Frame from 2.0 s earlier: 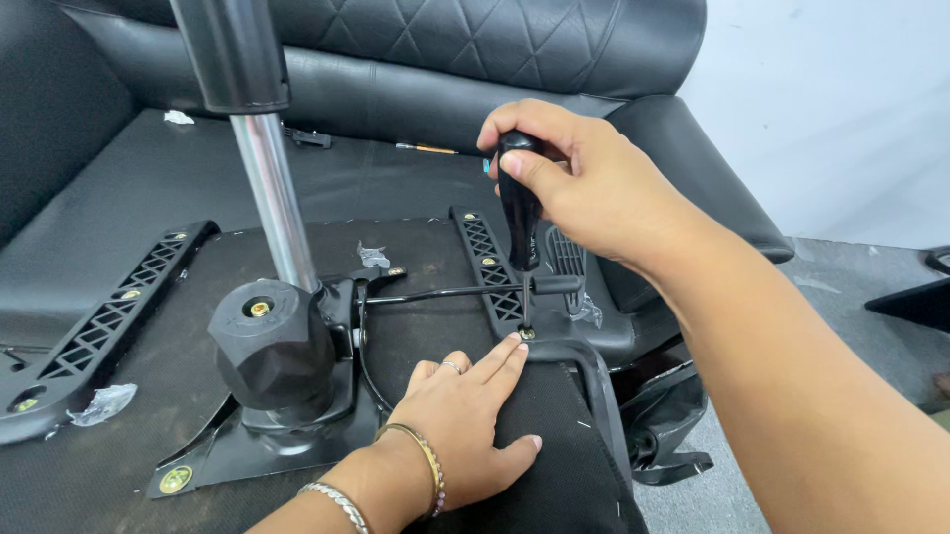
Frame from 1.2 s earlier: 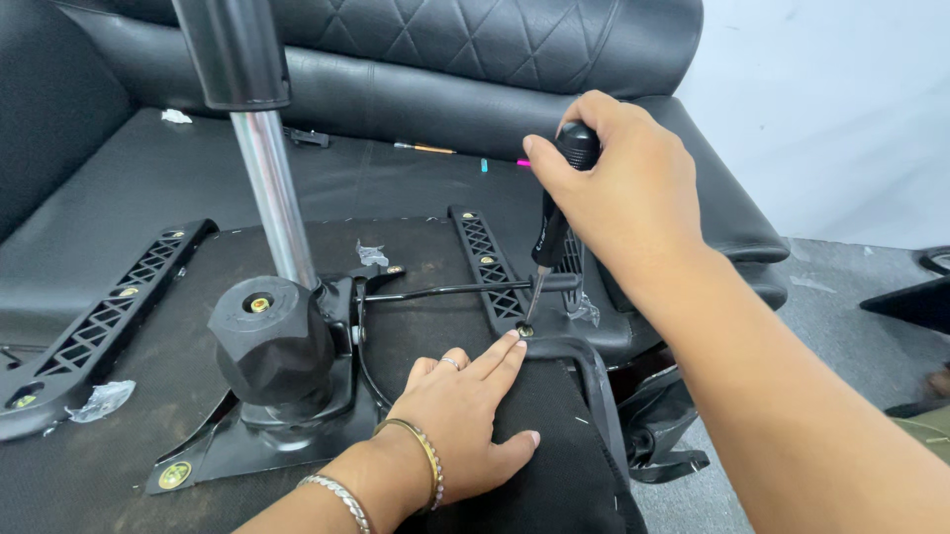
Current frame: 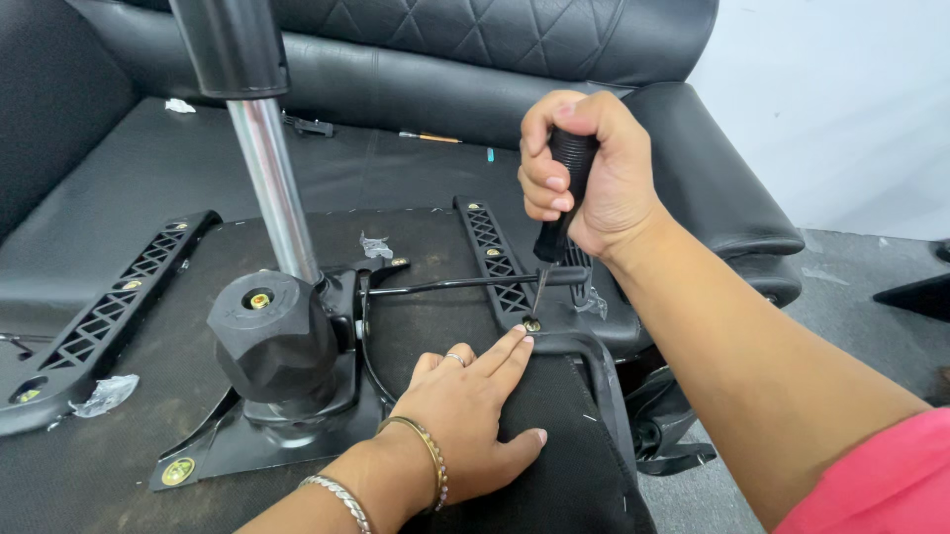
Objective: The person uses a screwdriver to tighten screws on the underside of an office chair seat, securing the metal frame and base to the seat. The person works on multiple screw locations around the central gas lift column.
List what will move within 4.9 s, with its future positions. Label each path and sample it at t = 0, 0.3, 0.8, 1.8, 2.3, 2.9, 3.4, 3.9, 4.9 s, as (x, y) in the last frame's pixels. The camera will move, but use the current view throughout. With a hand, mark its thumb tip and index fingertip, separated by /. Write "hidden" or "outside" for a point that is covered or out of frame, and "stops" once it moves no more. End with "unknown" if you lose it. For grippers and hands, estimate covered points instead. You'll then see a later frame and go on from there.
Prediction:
black-handled screwdriver: (560, 220) (524, 226) (532, 215) (537, 217) (508, 215) (559, 208) (550, 212) (543, 206) (539, 223)
right hand: (567, 107)/(543, 149) (503, 121)/(493, 158) (513, 89)/(510, 119) (532, 104)/(514, 153) (497, 100)/(491, 140) (594, 95)/(550, 125) (557, 98)/(568, 140) (562, 84)/(542, 117) (529, 110)/(544, 157)

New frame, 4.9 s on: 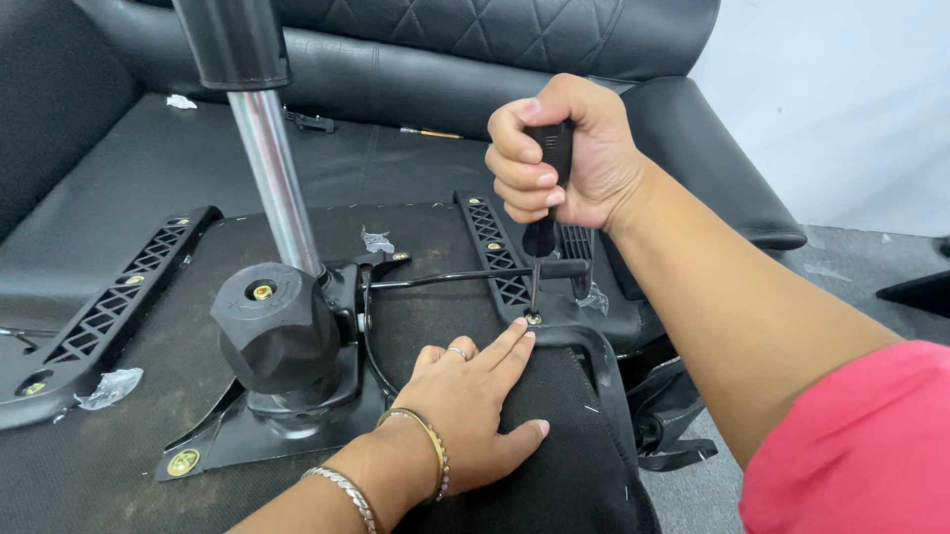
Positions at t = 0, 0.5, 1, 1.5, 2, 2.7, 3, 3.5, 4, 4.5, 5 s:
black-handled screwdriver: (542, 217) (581, 210) (588, 206) (549, 207) (542, 210) (589, 212) (552, 209) (562, 207) (553, 203) (546, 215) (579, 207)
right hand: (534, 103)/(548, 150) (625, 84)/(606, 125) (635, 79)/(607, 106) (550, 93)/(524, 124) (537, 96)/(521, 127) (613, 78)/(606, 104) (551, 91)/(547, 110) (556, 88)/(556, 114) (545, 58)/(531, 120) (553, 68)/(539, 118) (624, 74)/(584, 106)

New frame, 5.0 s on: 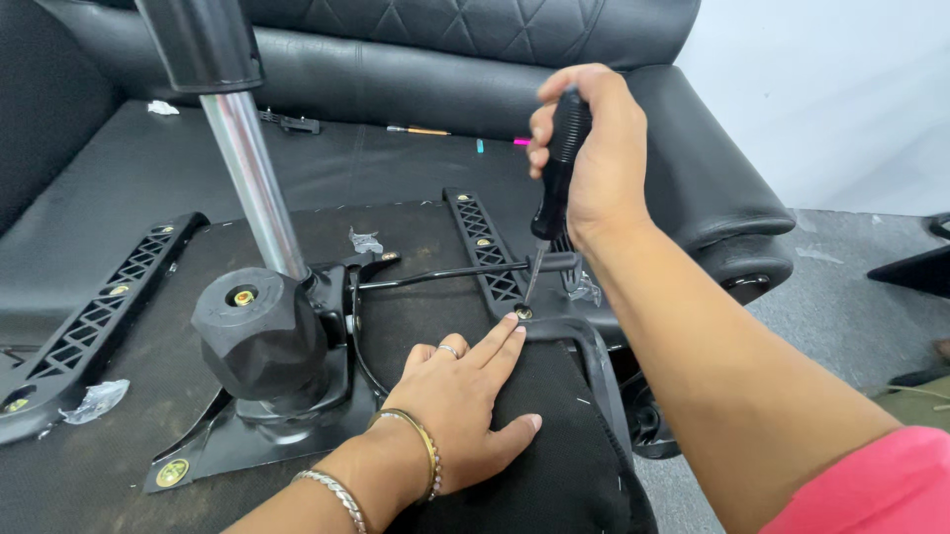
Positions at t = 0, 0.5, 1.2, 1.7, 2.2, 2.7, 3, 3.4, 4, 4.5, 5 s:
black-handled screwdriver: (554, 197) (524, 208) (521, 203) (516, 198) (515, 203) (481, 208) (497, 203) (558, 189) (560, 192) (554, 193) (549, 193)
right hand: (590, 61)/(553, 95) (489, 91)/(500, 139) (493, 65)/(488, 111) (506, 76)/(489, 121) (504, 89)/(514, 147) (443, 98)/(442, 151) (481, 73)/(472, 125) (590, 48)/(568, 100) (584, 63)/(569, 112) (576, 61)/(559, 111) (564, 63)/(551, 114)

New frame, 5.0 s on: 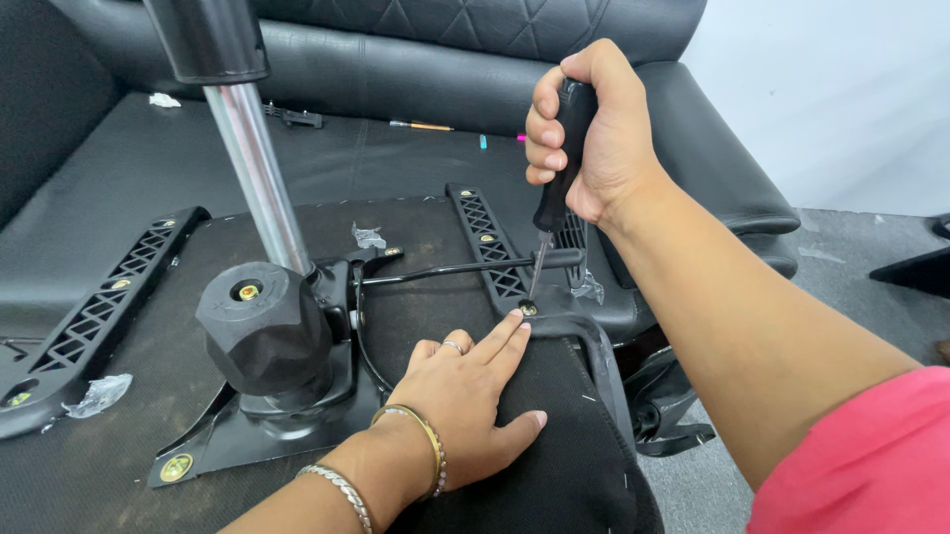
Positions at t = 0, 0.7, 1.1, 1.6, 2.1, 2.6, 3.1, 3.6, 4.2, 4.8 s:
black-handled screwdriver: (557, 190) (527, 192) (525, 192) (553, 199) (539, 198) (543, 191) (524, 190) (558, 195) (555, 199) (549, 200)
right hand: (574, 57)/(560, 109) (525, 69)/(514, 126) (531, 62)/(515, 110) (564, 58)/(543, 95) (540, 72)/(529, 127) (552, 65)/(552, 128) (528, 66)/(513, 117) (602, 68)/(577, 115) (570, 73)/(553, 129) (549, 74)/(548, 136)

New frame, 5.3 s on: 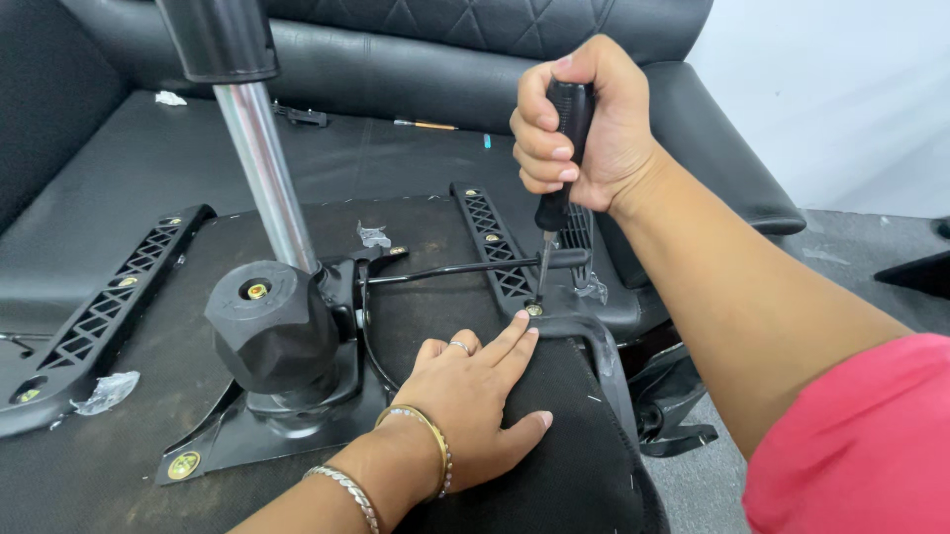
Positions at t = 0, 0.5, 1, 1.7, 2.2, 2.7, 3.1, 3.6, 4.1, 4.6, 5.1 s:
black-handled screwdriver: (557, 191) (560, 193) (558, 192) (529, 193) (559, 197) (545, 193) (548, 189) (585, 197) (571, 196) (581, 206) (562, 196)
right hand: (564, 60)/(562, 125) (574, 65)/(571, 127) (570, 61)/(567, 123) (520, 72)/(508, 128) (570, 59)/(552, 117) (556, 55)/(538, 102) (546, 62)/(532, 99) (624, 66)/(601, 117) (602, 58)/(586, 109) (624, 66)/(600, 110) (574, 59)/(562, 121)

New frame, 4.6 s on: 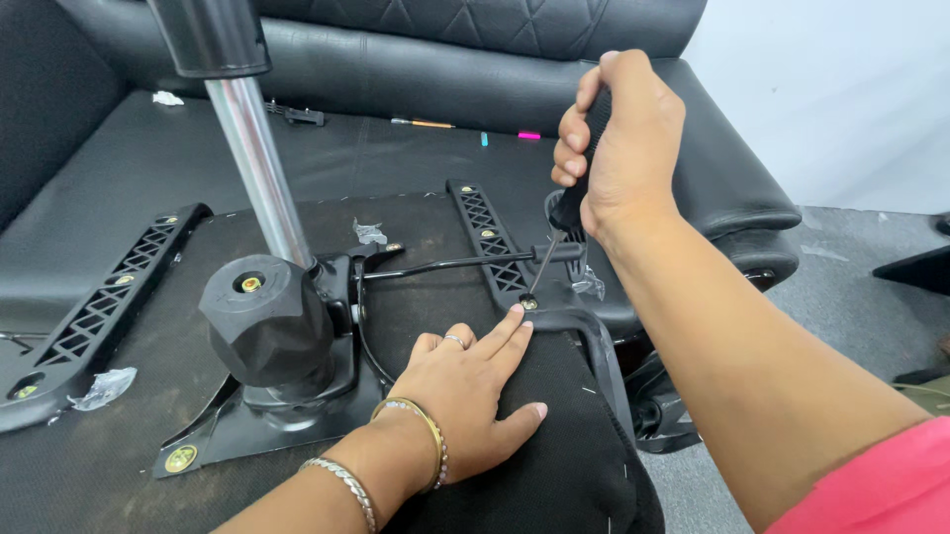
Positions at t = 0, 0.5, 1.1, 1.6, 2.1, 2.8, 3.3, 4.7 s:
black-handled screwdriver: (572, 197) (553, 187) (524, 190) (570, 192) (556, 192) (550, 190) (548, 188) (567, 204)
left hand: (536, 416)/(518, 325) (537, 415)/(518, 325) (534, 415)/(517, 327) (535, 416)/(518, 327) (537, 415)/(521, 325) (536, 414)/(519, 325) (534, 415)/(517, 324) (524, 426)/(508, 344)
right hand: (613, 59)/(591, 102) (564, 52)/(553, 113) (520, 60)/(513, 109) (607, 53)/(587, 105) (572, 62)/(555, 104) (553, 64)/(541, 109) (561, 57)/(544, 107) (615, 63)/(592, 122)

